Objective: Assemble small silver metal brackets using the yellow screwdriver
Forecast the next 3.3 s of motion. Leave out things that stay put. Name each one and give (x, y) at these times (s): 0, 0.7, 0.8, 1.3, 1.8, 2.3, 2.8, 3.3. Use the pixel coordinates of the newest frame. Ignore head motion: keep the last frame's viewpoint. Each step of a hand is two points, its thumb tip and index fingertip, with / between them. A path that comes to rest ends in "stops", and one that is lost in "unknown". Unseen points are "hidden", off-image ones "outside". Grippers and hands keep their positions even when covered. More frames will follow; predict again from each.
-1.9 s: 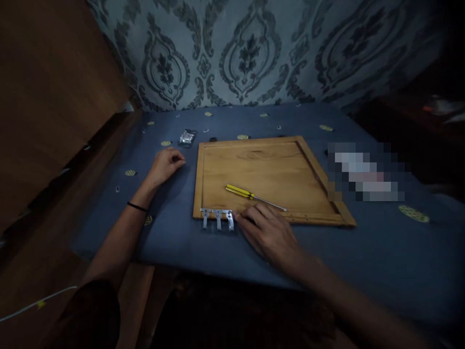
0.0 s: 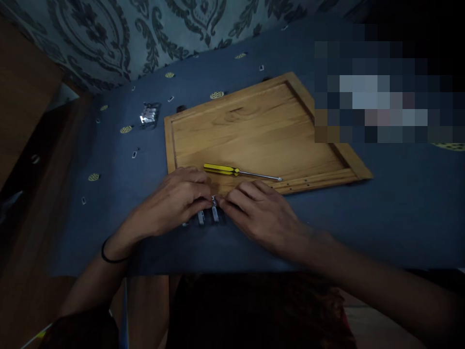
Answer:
left hand: (214, 198)/(209, 207) (215, 199)/(206, 205) (214, 198)/(206, 205) (221, 226)/(204, 193) (227, 227)/(205, 199) (223, 222)/(204, 202) (226, 226)/(207, 203) (224, 222)/(210, 204)

